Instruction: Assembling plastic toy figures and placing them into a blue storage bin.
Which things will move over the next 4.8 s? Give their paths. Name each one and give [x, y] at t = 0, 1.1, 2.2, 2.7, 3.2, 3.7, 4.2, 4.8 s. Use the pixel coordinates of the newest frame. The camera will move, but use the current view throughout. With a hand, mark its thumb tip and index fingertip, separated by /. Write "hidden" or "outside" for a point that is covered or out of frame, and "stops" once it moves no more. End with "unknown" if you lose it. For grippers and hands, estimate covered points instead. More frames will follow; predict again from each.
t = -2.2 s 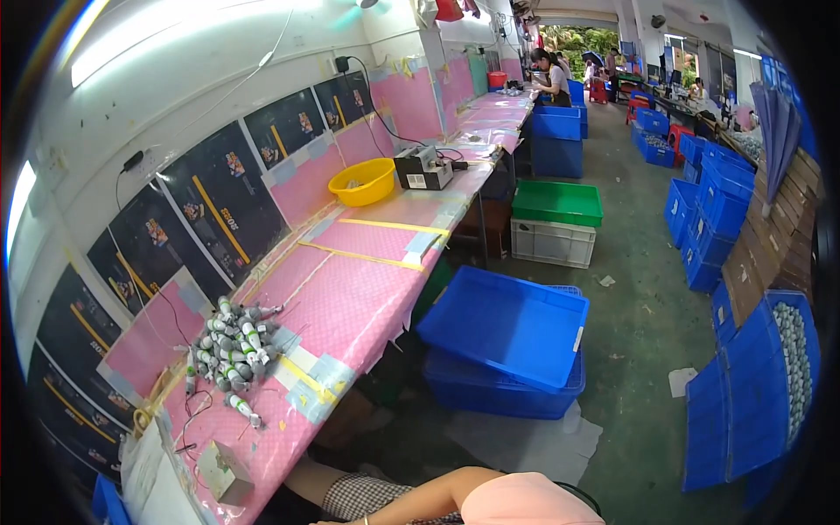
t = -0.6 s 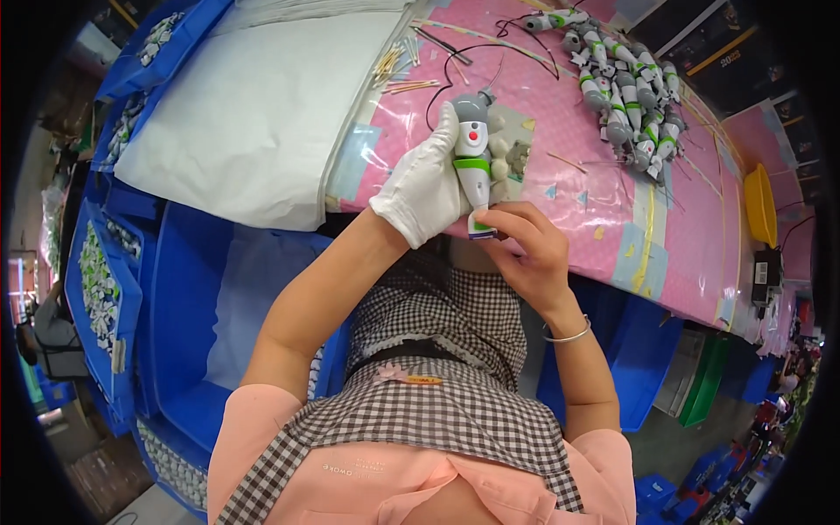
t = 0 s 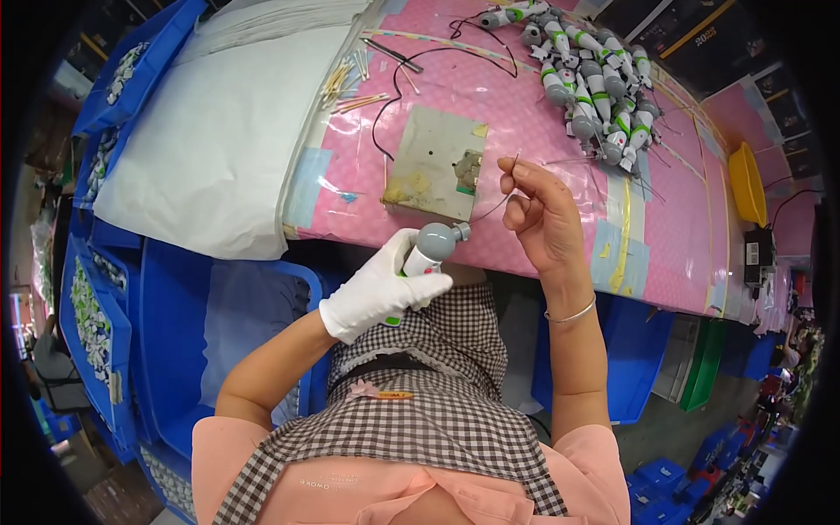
white and green toy arm: [420, 266] [393, 245] hidden hidden hidden hidden hidden hidden
white and green toy arm: [554, 83] hidden hidden [546, 74] [558, 98] [429, 118] [441, 122] [443, 116]
wooden cotton swab: [527, 162] [527, 162] [527, 162] [527, 162] [512, 151] [498, 141] [456, 145] [457, 125]
left hand: [435, 254]/[443, 251] [445, 205]/[454, 210] [287, 237]/[290, 234] [209, 279]/[201, 279] [511, 114]/[532, 58] [426, 72]/[432, 78] [449, 81]/[442, 83] [458, 82]/[446, 81]
right hand: [521, 167]/[501, 161] [497, 163]/[499, 187] [624, 185]/[622, 173] [553, 93]/[564, 81] [592, 95]/[554, 104] [511, 150]/[515, 145] [471, 142]/[463, 134] [476, 141]/[463, 128]

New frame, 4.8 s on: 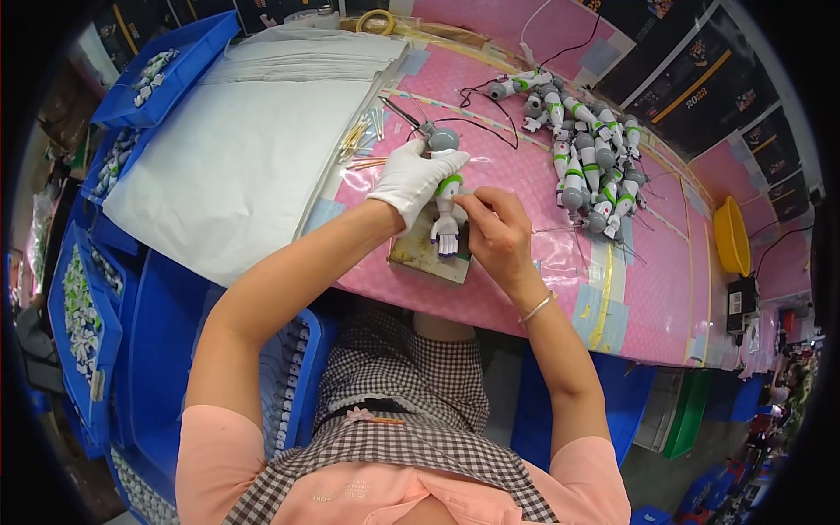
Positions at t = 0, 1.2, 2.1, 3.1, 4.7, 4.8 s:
white and green toy arm: [446, 188] [431, 182] [429, 342] [425, 288] [413, 301] [413, 302]
wooden cotton swab: [458, 197] [506, 210] [511, 229] hidden [508, 249] [482, 261]
left hand: [463, 157]/[452, 153] [417, 145]/[438, 146] [447, 326]/[459, 326] [440, 264]/[450, 268] [399, 256]/[440, 279] [397, 257]/[437, 279]
right hand: [474, 212]/[464, 201] [503, 225]/[502, 214] [510, 246]/[497, 238] [482, 248]/[484, 257] [505, 258]/[507, 247] [491, 275]/[490, 261]

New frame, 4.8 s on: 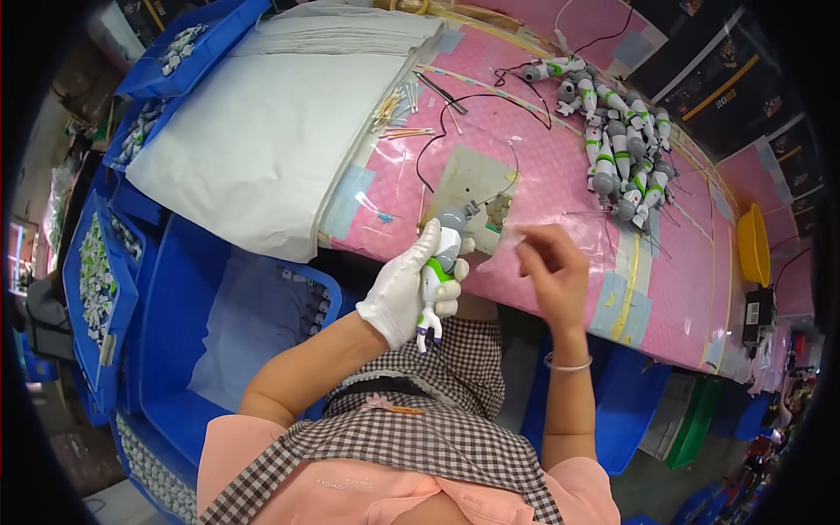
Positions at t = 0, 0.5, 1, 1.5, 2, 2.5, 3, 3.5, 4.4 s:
white and green toy arm: [441, 269] [442, 270] [445, 273] [437, 271] [443, 272] [445, 270] [445, 270] [414, 258] [274, 307]
wooden cotton swab: [513, 235] [461, 224] [465, 230] [454, 249] [460, 254] [460, 251] [462, 251] [546, 216] hidden
left hand: [429, 222]/[467, 248] [433, 224]/[459, 253] [436, 225]/[465, 252] [423, 222]/[455, 247] [427, 225]/[459, 246] [430, 227]/[455, 248] [429, 227]/[457, 246] [388, 210]/[431, 224] [247, 296]/[256, 298]
right hand: [521, 249]/[521, 235] [479, 247]/[470, 229] [484, 251]/[474, 232] [475, 258]/[468, 246] [481, 263]/[470, 251] [479, 261]/[470, 248] [481, 262]/[472, 249] [555, 220]/[555, 211] [304, 294]/[302, 265]

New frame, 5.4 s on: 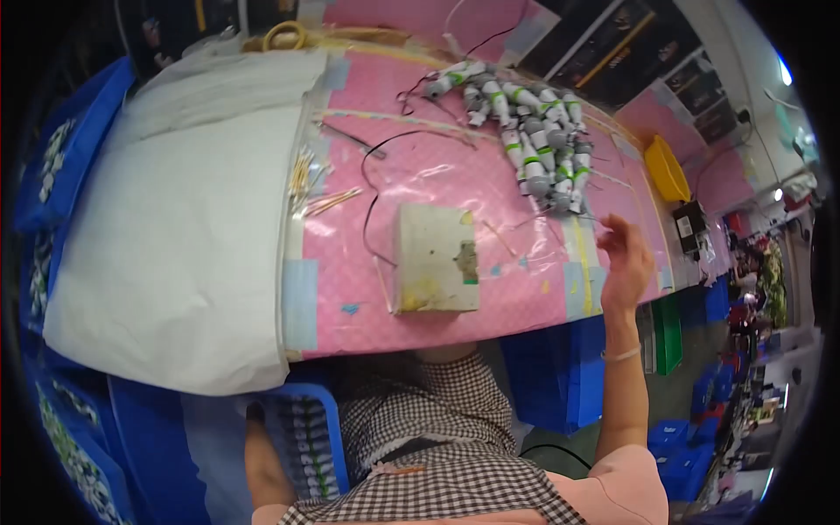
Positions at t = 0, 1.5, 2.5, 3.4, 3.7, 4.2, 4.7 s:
white and green toy arm: hidden [418, 234] [418, 330] [391, 329] [201, 403] [263, 387] [268, 406]
white and green toy arm: [513, 150] [513, 150] [513, 150] [513, 150] [530, 134] [619, 150] [507, 210]
left hand: [242, 383]/[234, 375] [424, 221]/[440, 200] [474, 346]/[463, 336] [440, 339]/[432, 331] [193, 388]/[193, 390] [251, 380]/[254, 386] [174, 395]/[166, 395]
right hand: [632, 227]/[612, 218] [474, 325]/[472, 276] [486, 250]/[478, 255] [503, 197]/[492, 208] [524, 155]/[540, 134] [630, 193]/[632, 165] [532, 256]/[529, 220]

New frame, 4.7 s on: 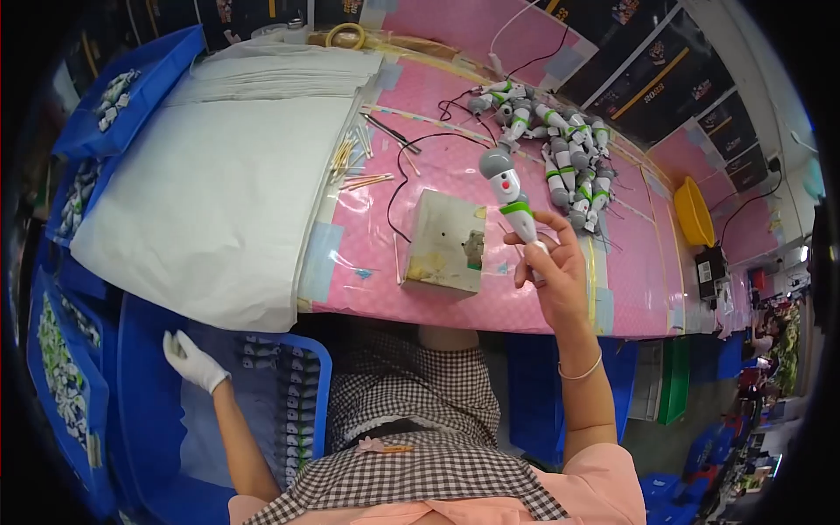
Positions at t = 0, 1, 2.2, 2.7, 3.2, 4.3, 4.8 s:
white and green toy arm: [513, 203] [442, 253] [412, 252] [421, 264] [426, 304] [419, 327] [420, 327]
wooden cotton swab: [531, 245] [531, 245] [443, 253] [497, 243] [448, 305] [442, 330] [438, 334]
left hand: [177, 333]/[169, 333] [418, 223]/[427, 210] [412, 249]/[394, 240] [427, 254]/[409, 239] [441, 309]/[429, 309] [430, 327]/[422, 326] [431, 329]/[422, 326]
right hand: [531, 247]/[533, 217] [475, 304]/[472, 278] [439, 262]/[442, 255] [491, 257]/[493, 248] [457, 313]/[457, 304] [445, 335]/[445, 328] [446, 338]/[445, 330]

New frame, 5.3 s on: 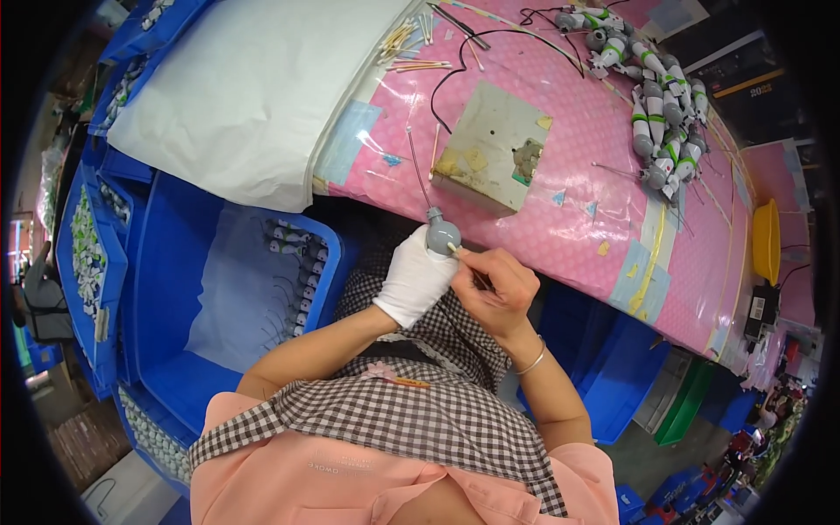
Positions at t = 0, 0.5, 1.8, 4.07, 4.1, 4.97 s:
white and green toy arm: [441, 239] [440, 238] [421, 266] [258, 289] [263, 290] hidden
white and green toy arm: hidden hidden hidden [628, 57] [635, 57] [469, 124]
wooden cotton swab: [454, 249] [456, 248] [564, 152] hidden hidden hidden
left hand: [455, 246]/[448, 243] [455, 245]/[448, 243] [410, 153]/[494, 244] [244, 279]/[247, 284] [256, 272]/[258, 278] [224, 214]/[252, 226]
right hand: [464, 258]/[465, 247] [465, 258]/[466, 251] [567, 182]/[555, 176] [615, 55]/[613, 55] [629, 61]/[628, 60] [501, 148]/[507, 158]

